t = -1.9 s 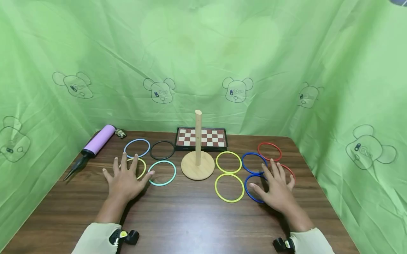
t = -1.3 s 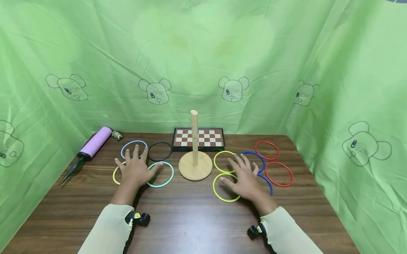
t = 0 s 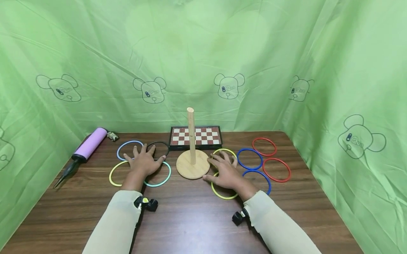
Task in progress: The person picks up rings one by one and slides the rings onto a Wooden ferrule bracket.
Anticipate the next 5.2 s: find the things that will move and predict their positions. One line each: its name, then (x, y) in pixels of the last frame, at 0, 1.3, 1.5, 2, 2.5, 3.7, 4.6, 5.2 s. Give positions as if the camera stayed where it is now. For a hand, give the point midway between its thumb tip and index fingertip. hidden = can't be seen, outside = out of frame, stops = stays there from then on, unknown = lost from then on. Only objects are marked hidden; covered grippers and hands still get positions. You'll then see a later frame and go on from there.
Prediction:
black ring: (157, 151) (157, 149) (155, 149) (151, 141) (157, 132) (168, 113) (191, 141) (191, 153)
left hand: (157, 151) (155, 147) (153, 147) (152, 141) (156, 134) (167, 114) (190, 143) (190, 154)

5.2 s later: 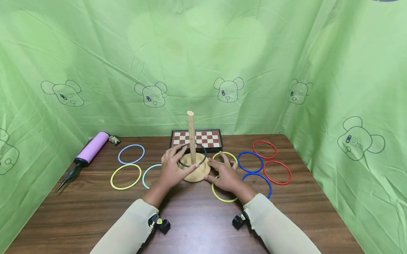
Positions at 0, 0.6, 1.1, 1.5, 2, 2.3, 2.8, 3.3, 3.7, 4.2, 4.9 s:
black ring: (191, 155) (193, 161) (194, 164) stops
left hand: (190, 157) (191, 161) (192, 164) (192, 166) (193, 166) (187, 160) (168, 153) (162, 166) (160, 175) stops

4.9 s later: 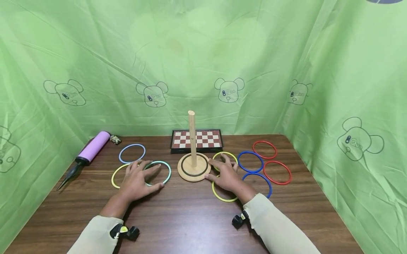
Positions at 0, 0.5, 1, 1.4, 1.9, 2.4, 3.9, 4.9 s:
mint green ring: (156, 174) (157, 168) (160, 161) (161, 151) (163, 135) (160, 121) (189, 145) (194, 162)
left hand: (159, 176) (159, 170) (161, 163) (163, 153) (164, 137) (161, 121) (189, 145) (195, 161)

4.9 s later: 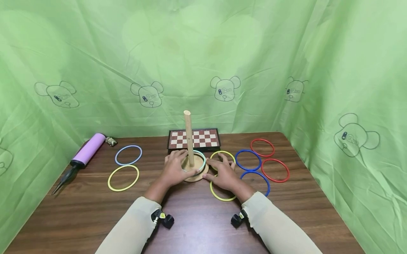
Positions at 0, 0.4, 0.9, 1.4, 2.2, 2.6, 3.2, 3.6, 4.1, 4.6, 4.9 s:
light blue ring: (128, 155) (128, 155) (128, 155) (128, 155) (128, 155) (128, 155) (128, 155) (129, 156) (128, 156) (132, 151) (137, 148)
left hand: (192, 162) (192, 164) (192, 164) (191, 163) (158, 156) (144, 152) (134, 152) (132, 154) (131, 154) (133, 149) (137, 147)

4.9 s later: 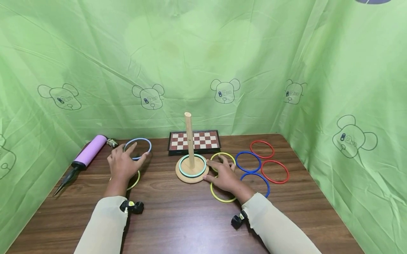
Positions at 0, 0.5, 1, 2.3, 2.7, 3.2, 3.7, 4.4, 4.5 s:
light blue ring: (138, 149) (146, 140) (153, 132) (186, 135) (190, 149) (193, 160) (193, 163) stops
left hand: (138, 149) (147, 141) (154, 133) (185, 138) (190, 151) (192, 162) (192, 165) stops

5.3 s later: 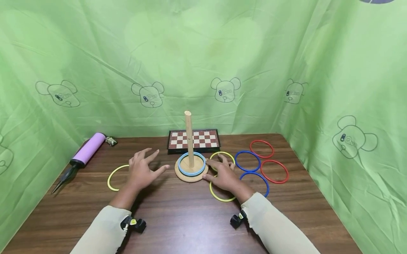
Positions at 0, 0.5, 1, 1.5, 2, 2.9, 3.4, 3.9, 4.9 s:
yellow ring: (123, 178) (123, 178) (123, 178) (123, 177) (126, 174) (147, 151) (155, 140) (163, 121) (183, 134)
left hand: (161, 159) (138, 163) (128, 174) (126, 178) (129, 174) (148, 153) (156, 141) (162, 120) (184, 135)

